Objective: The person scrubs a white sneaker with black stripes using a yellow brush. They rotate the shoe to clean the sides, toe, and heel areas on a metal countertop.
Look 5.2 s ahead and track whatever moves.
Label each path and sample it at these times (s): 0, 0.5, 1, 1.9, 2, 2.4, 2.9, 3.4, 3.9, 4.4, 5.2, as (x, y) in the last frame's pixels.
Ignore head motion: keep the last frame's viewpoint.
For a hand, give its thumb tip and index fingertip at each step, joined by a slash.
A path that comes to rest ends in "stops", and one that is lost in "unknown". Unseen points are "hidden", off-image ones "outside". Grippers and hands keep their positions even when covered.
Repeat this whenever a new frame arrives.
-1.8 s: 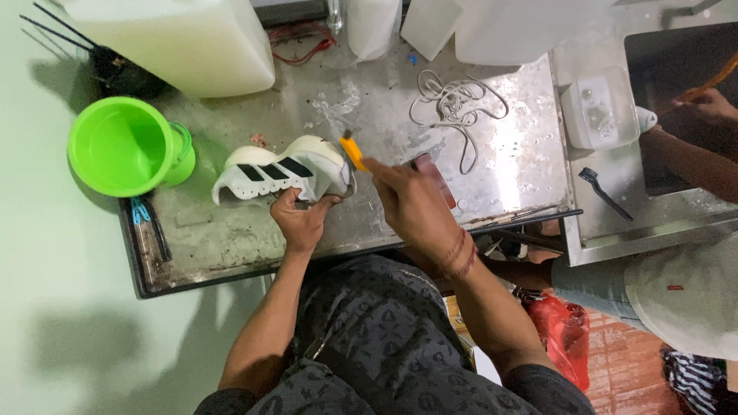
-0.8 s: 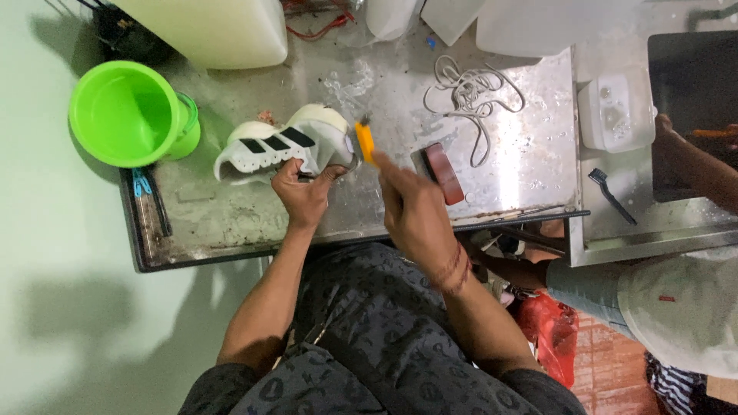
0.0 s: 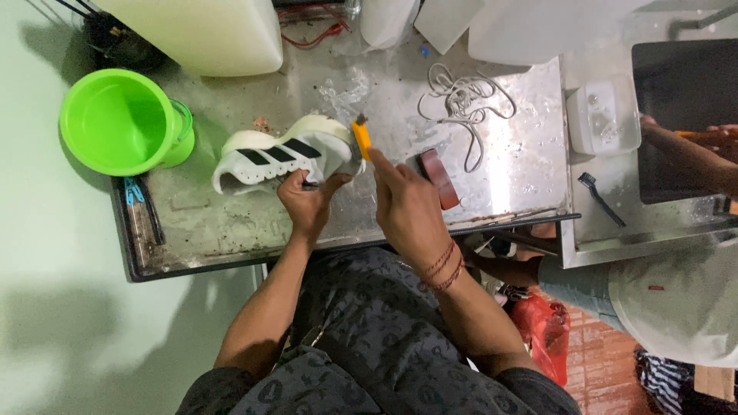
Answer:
white sneaker with black stripes: (286, 156) (282, 158) (282, 157) (272, 159) (273, 157) (276, 152) (268, 155) (275, 143) (269, 135) (255, 128) (254, 116)
yellow scrub brush: (363, 141) (365, 159) (368, 163) (388, 186) (391, 183) (370, 191) (356, 201) (372, 185) (376, 186) (376, 200) (381, 179)
left hand: (345, 173)/(320, 190) (341, 172)/(318, 192) (337, 174)/(311, 192) (330, 161)/(274, 144) (324, 167)/(273, 141) (308, 172)/(284, 153) (314, 186)/(293, 162) (336, 181)/(320, 160) (338, 179)/(324, 162) (326, 173)/(310, 155) (338, 163)/(319, 143)
right hand: (378, 176)/(368, 152) (382, 194)/(371, 171) (388, 195)/(376, 177) (399, 202)/(392, 184) (403, 200)/(395, 182) (385, 212)/(377, 192) (373, 227)/(364, 208) (390, 217)/(379, 196) (393, 219)/(382, 199) (396, 234)/(384, 212) (400, 214)/(387, 191)

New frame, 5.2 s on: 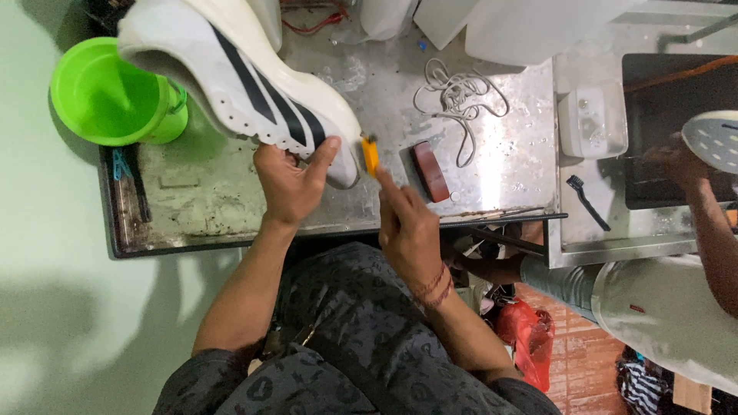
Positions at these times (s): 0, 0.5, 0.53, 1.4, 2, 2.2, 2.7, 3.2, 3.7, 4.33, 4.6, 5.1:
white sneaker with black stripes: (247, 86) (235, 77) (235, 79) (216, 82) (274, 88) (272, 84) (266, 86) (279, 88) (270, 83) (221, 77) (218, 82) (215, 80)
yellow scrub brush: (371, 158) (368, 169) (369, 171) (369, 196) (380, 155) (390, 155) (377, 162) (373, 124) (364, 151) (356, 152) (359, 143) (357, 159)
left hand: (329, 141)/(311, 119) (313, 131)/(287, 99) (317, 134)/(290, 102) (302, 132)/(274, 114) (328, 150)/(310, 112) (325, 152)/(310, 116) (330, 166)/(318, 133) (334, 170)/(326, 144) (318, 166)/(308, 134) (309, 138)/(297, 116) (310, 133)/(295, 110) (306, 130)/(289, 111)
right hand: (388, 195)/(377, 170) (387, 208)/(374, 185) (387, 205)/(375, 182) (393, 229)/(379, 201) (400, 187)/(389, 168) (403, 191)/(393, 169) (397, 199)/(384, 179) (393, 161)/(380, 135) (387, 190)/(371, 167) (373, 192)/(361, 166) (375, 183)/(363, 157) (375, 196)/(361, 172)

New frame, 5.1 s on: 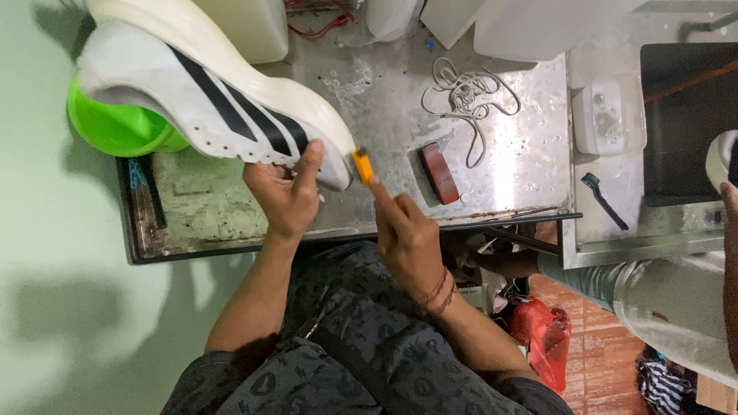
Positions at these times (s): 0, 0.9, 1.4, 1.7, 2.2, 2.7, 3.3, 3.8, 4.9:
white sneaker with black stripes: (224, 95) (213, 85) (185, 69) (201, 71) (218, 78) (227, 67) (216, 61) (204, 67) (251, 72)
yellow scrub brush: (364, 167) (356, 143) (345, 156) (349, 148) (353, 153) (364, 149) (359, 133) (349, 166) (350, 152)
left hand: (314, 140)/(296, 122) (309, 138)/(292, 115) (288, 120)/(263, 95) (295, 120)/(272, 97) (296, 123)/(269, 93) (304, 120)/(281, 90) (307, 123)/(288, 93) (291, 132)/(270, 102) (306, 163)/(300, 132)
right hand: (383, 204)/(369, 181) (374, 186)/(362, 158) (366, 195)/(350, 168) (368, 189)/(354, 161) (370, 192)/(358, 166) (380, 190)/(370, 164) (377, 177)/(365, 147) (369, 207)/(355, 181) (370, 192)/(356, 169)

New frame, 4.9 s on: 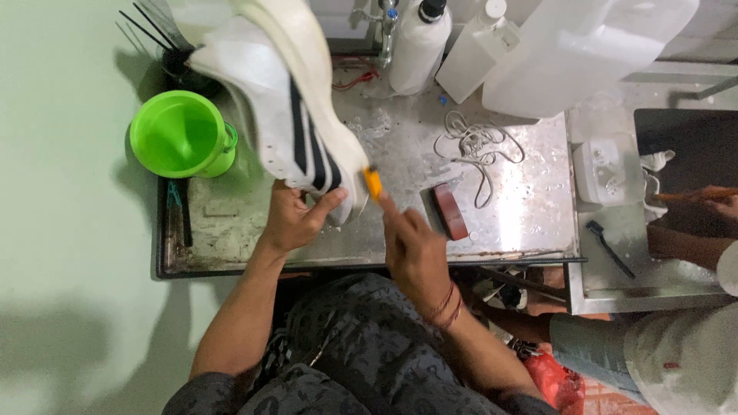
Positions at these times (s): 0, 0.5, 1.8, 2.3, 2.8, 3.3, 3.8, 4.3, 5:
white sneaker with black stripes: (294, 113) (296, 107) (245, 107) (252, 99) (286, 102) (271, 92) (247, 94) (305, 130) (329, 124)
yellow scrub brush: (374, 183) (368, 165) (373, 171) (368, 178) (369, 167) (360, 157) (370, 177) (372, 200) (364, 182)
left hand: (332, 192)/(330, 165) (337, 182)/(335, 160) (324, 160)/(299, 133) (318, 166)/(303, 136) (333, 177)/(326, 145) (329, 164)/(321, 139) (322, 168)/(316, 147) (332, 186)/(311, 156) (344, 174)/(329, 163)
right hand: (389, 219)/(378, 198) (387, 204)/(375, 178) (387, 210)/(377, 183) (385, 214)/(374, 189) (384, 203)/(373, 181) (377, 198)/(366, 171) (384, 213)/(375, 188) (389, 229)/(379, 208) (380, 216)/(368, 195)

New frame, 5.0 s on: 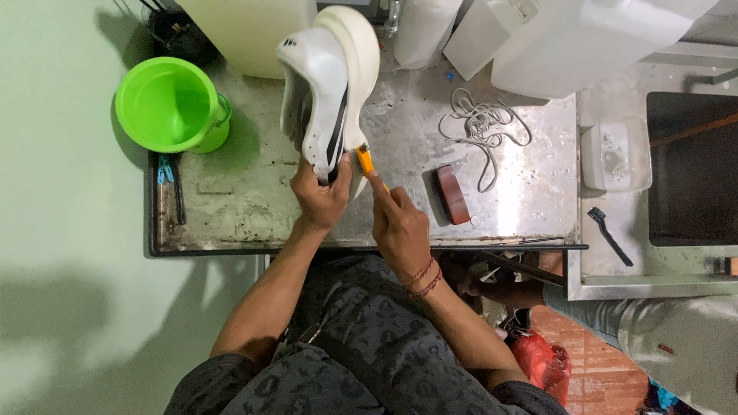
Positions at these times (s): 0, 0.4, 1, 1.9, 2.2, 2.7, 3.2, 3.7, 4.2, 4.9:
white sneaker with black stripes: (330, 98) (321, 84) (307, 90) (315, 96) (319, 102) (319, 95) (327, 96) (336, 100) (330, 98) (329, 105)
yellow scrub brush: (366, 161) (361, 164) (352, 146) (357, 109) (362, 96) (364, 112) (369, 90) (379, 77) (375, 93) (373, 103)
left hand: (344, 152)/(329, 140) (333, 146)/(317, 136) (332, 145)/(315, 141) (353, 162)/(327, 151) (356, 166)/(324, 149) (363, 167)/(331, 148) (365, 166)/(335, 142) (359, 160)/(335, 144) (349, 161)/(333, 149) (354, 166)/(338, 152)
right hand: (381, 198)/(370, 176) (376, 202)/(364, 182) (365, 188)/(354, 164) (368, 160)/(362, 129) (371, 149)/(366, 117) (372, 163)/(367, 133) (375, 146)/(371, 115) (380, 133)/(379, 101) (380, 149)/(379, 116) (376, 157)/(375, 126)

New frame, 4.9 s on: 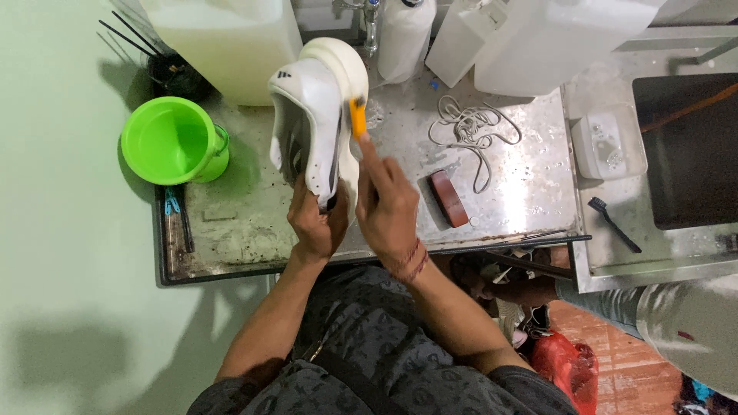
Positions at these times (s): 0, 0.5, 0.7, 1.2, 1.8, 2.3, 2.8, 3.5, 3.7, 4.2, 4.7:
white sneaker with black stripes: (319, 124) (321, 120) (324, 119) (322, 104) (320, 110) (311, 105) (307, 107) (311, 106) (292, 102) (296, 100) (295, 106)
yellow scrub brush: (359, 119) (363, 112) (367, 111) (357, 156) (361, 153) (359, 161) (350, 158) (353, 148) (350, 172) (348, 129) (349, 155)
left hand: (348, 180)/(332, 167) (341, 177)/(326, 167) (339, 173)/(326, 159) (344, 167)/(318, 149) (348, 166)/(330, 159) (335, 165)/(318, 158) (332, 166)/(316, 160) (318, 164)/(302, 157) (310, 162)/(294, 155) stops
right hand: (367, 168)/(362, 139) (371, 159)/(365, 131) (377, 160)/(368, 131) (370, 199)/(360, 172) (378, 195)/(368, 171) (380, 199)/(365, 174) (367, 198)/(356, 175) (372, 183)/(361, 162) (374, 204)/(358, 185) (370, 174)/(356, 146) (372, 195)/(358, 170)

